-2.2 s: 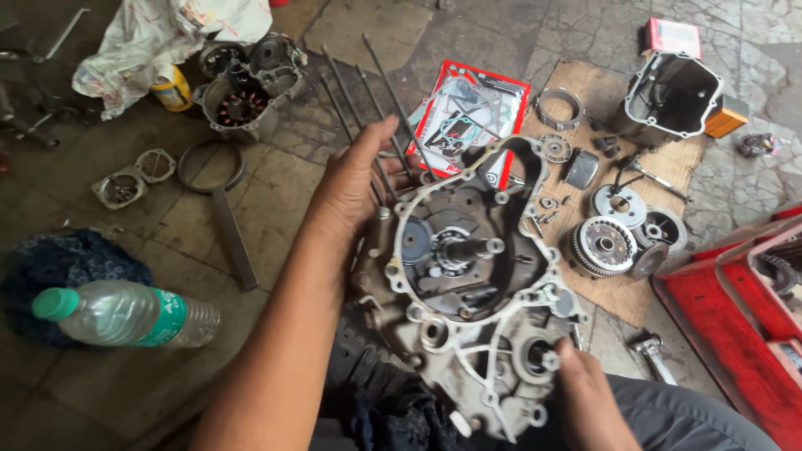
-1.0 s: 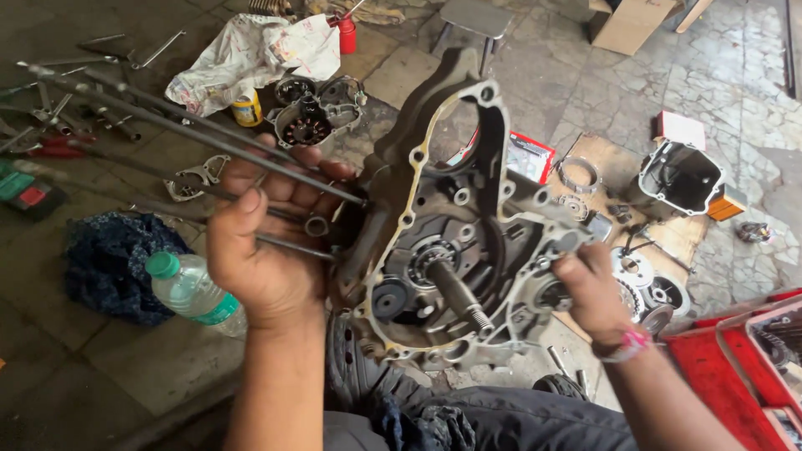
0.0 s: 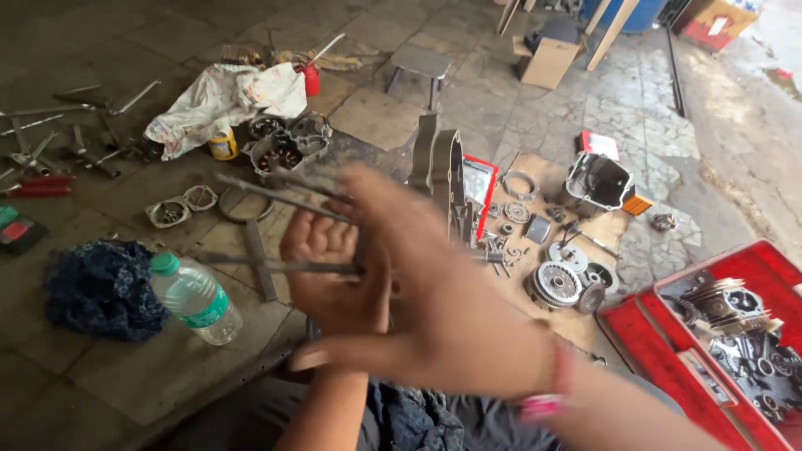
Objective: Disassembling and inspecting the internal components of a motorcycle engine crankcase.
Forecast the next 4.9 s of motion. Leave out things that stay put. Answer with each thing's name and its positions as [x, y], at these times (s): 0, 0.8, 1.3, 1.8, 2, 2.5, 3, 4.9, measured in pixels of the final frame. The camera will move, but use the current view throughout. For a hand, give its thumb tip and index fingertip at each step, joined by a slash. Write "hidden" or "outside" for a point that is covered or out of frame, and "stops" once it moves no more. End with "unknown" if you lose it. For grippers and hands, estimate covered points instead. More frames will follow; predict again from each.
engine crankcase with long studs: [432, 188] [349, 301] [383, 260] [403, 288] [411, 291] [449, 300] [444, 306] [463, 229]
left hand: [375, 235]/[310, 203] [257, 363]/[277, 220] [183, 312]/[317, 236] [310, 260]/[324, 272] [335, 258]/[363, 265] [382, 256]/[406, 263] [370, 274]/[408, 283] [379, 276]/[386, 271]
right hand: [322, 360]/[353, 165] [339, 293]/[316, 159] [293, 341]/[352, 285] [324, 449]/[344, 422] [371, 412]/[384, 386] [419, 443]/[431, 398] [400, 448]/[417, 410] [592, 222]/[592, 215]

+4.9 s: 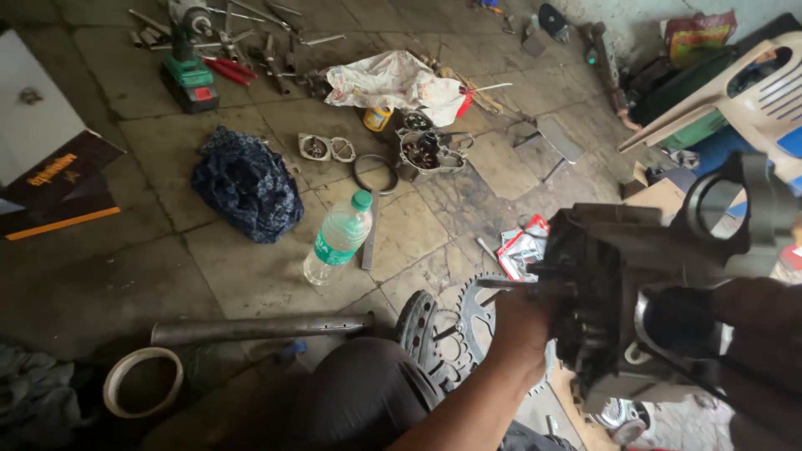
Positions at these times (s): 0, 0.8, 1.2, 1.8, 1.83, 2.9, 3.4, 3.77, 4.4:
engine crankcase with long studs: [639, 294] [595, 311] [606, 325] [601, 327] [602, 329] [606, 332] [565, 313] [572, 305] [568, 303]
left hand: [564, 292]/[571, 291] [514, 287]/[517, 296] [521, 245]/[493, 280] [516, 266]/[516, 289] [516, 267]/[516, 290] [534, 244]/[547, 257] [540, 251]/[538, 256] [536, 247]/[536, 256] [495, 255]/[499, 260]
right hand: [758, 353]/[757, 349] outside/[751, 339] outside/[779, 357] outside/[771, 364] [801, 379]/[769, 363] [737, 370]/[723, 368] [662, 326]/[655, 317] [686, 318]/[664, 302] [701, 315]/[667, 302]

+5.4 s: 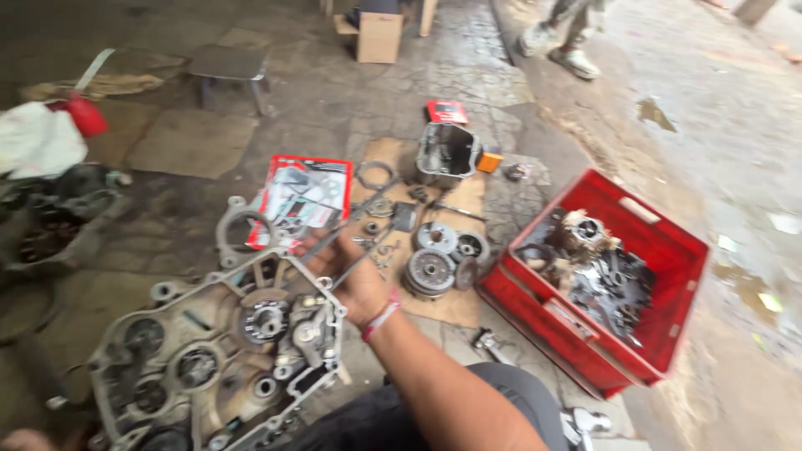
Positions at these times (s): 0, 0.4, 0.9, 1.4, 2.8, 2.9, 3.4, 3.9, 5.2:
engine crankcase with long studs: [219, 357] [251, 344] [241, 354] [241, 354] [268, 351] [270, 352] [254, 359] [289, 342] [254, 357]
right hand: [345, 230]/[317, 233] [342, 228]/[323, 247] [350, 222]/[329, 236] [336, 253]/[311, 263] [356, 308]/[338, 316] [359, 311]/[340, 320] [354, 297]/[331, 309] [370, 289]/[356, 296] [423, 286]/[417, 269]

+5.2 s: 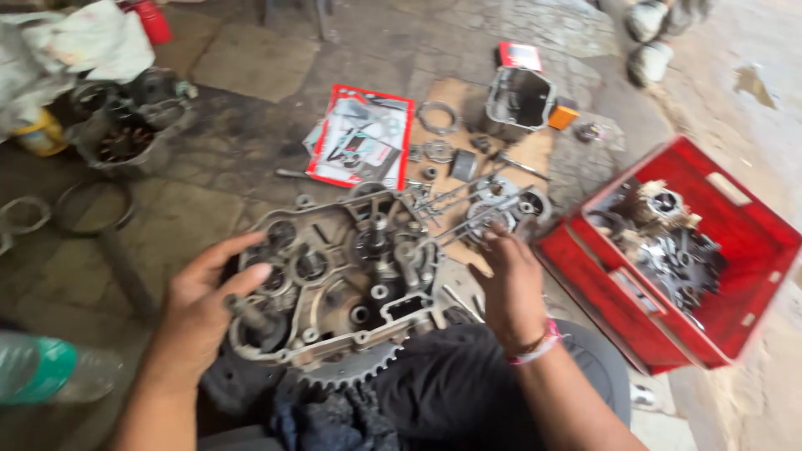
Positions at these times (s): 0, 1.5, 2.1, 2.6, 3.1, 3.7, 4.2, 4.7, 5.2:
engine crankcase with long studs: [336, 282] [352, 266] [315, 298] [312, 296] [303, 294] [311, 296] [313, 298] [291, 313] [286, 315]
gear shift shaft with lever arm: [516, 164] [524, 165] [523, 200] [519, 305] [407, 288] [365, 264] [343, 284] [333, 282] [315, 270]
left hand: [264, 273]/[266, 240] [268, 256]/[270, 248] [241, 274]/[245, 264] [255, 275]/[253, 259] [258, 274]/[253, 255] [256, 274]/[252, 255] [252, 278]/[250, 248] [220, 266]/[236, 242] [212, 267]/[208, 250]
right hand: [501, 239]/[493, 222] [540, 161]/[549, 169] unknown

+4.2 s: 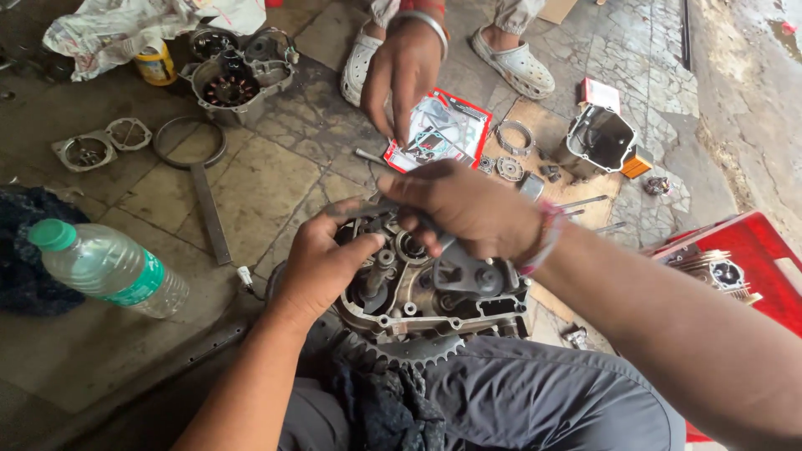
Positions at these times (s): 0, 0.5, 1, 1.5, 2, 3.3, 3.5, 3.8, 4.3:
gear shift shaft with lever arm: [466, 269] [460, 266] [449, 249] [449, 249] [453, 249] [473, 260] [460, 204] [476, 261] hidden
left hand: [378, 241]/[376, 214] [380, 220]/[390, 203] [374, 219]/[369, 203] [363, 219]/[351, 212] [372, 225]/[366, 209] [406, 218]/[407, 184] [408, 221]/[408, 186] [411, 226]/[410, 190] [402, 226]/[404, 192]
right hand: [386, 182]/[401, 212] [448, 223]/[442, 209] [458, 283]/[457, 237] [460, 278]/[459, 239] [458, 276]/[459, 240] [702, 166]/[681, 241] [464, 226]/[462, 257] [537, 181]/[539, 246] [444, 235]/[458, 271]

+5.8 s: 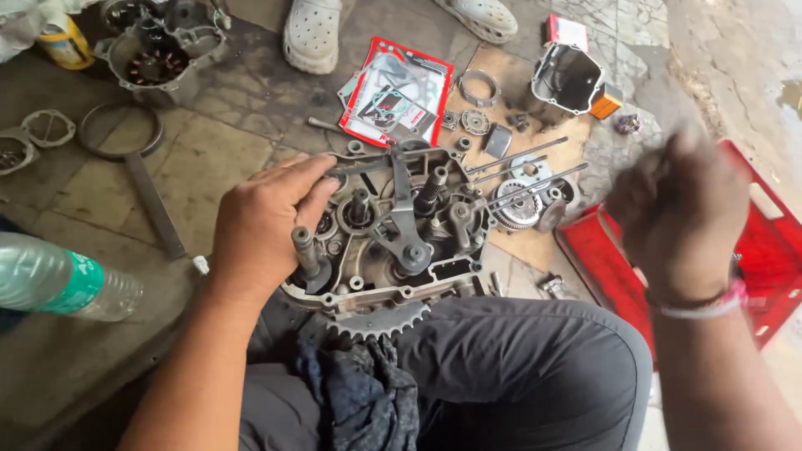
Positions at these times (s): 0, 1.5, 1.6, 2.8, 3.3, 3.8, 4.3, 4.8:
small metal hammer: [553, 287] [712, 232] [597, 243] [591, 240] [504, 268] [569, 256] [477, 282] hidden
left hand: [334, 182]/[331, 157] [341, 170]/[332, 149] [339, 169]/[328, 151] [332, 172]/[323, 169] [332, 174]/[324, 170] [330, 173]/[325, 167] [332, 181]/[327, 177] [332, 183]/[329, 168]
right hand: [679, 145]/[652, 196] [679, 330]/[662, 318] [623, 338]/[610, 319] [554, 330]/[563, 313] [537, 339]/[557, 331] [550, 345]/[547, 333] [509, 350]/[520, 340] unknown

